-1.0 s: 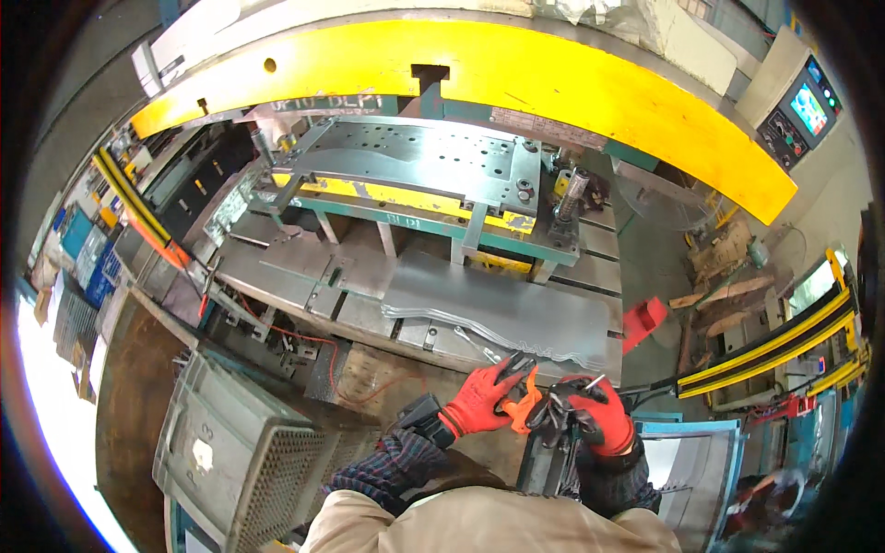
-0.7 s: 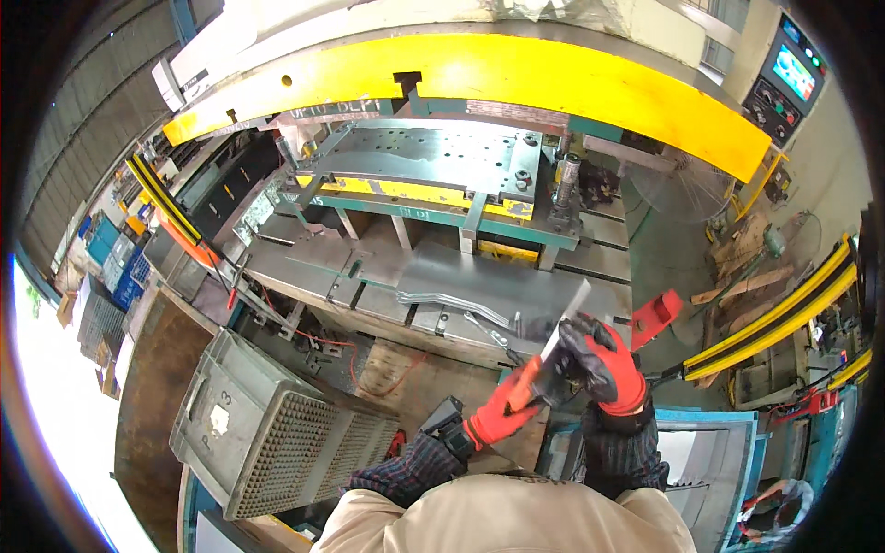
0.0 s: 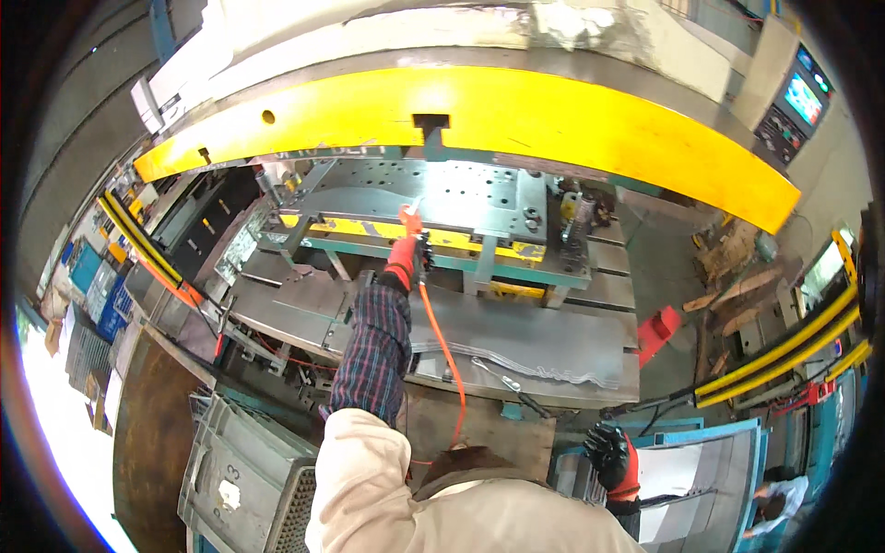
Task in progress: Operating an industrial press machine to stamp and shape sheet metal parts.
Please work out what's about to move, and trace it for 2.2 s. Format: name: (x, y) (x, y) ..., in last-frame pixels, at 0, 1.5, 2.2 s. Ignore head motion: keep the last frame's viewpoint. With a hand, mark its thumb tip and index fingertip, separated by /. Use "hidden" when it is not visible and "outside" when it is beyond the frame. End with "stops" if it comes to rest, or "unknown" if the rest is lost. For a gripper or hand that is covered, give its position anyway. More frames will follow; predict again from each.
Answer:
orange air blow gun with hose: (411, 218) (367, 198) (572, 420)
left hand: (415, 231)/(417, 240) (374, 209)/(375, 217) (532, 447)/(545, 412)
right hand: (621, 432)/(603, 428) (584, 414)/(569, 409) (570, 421)/(582, 412)

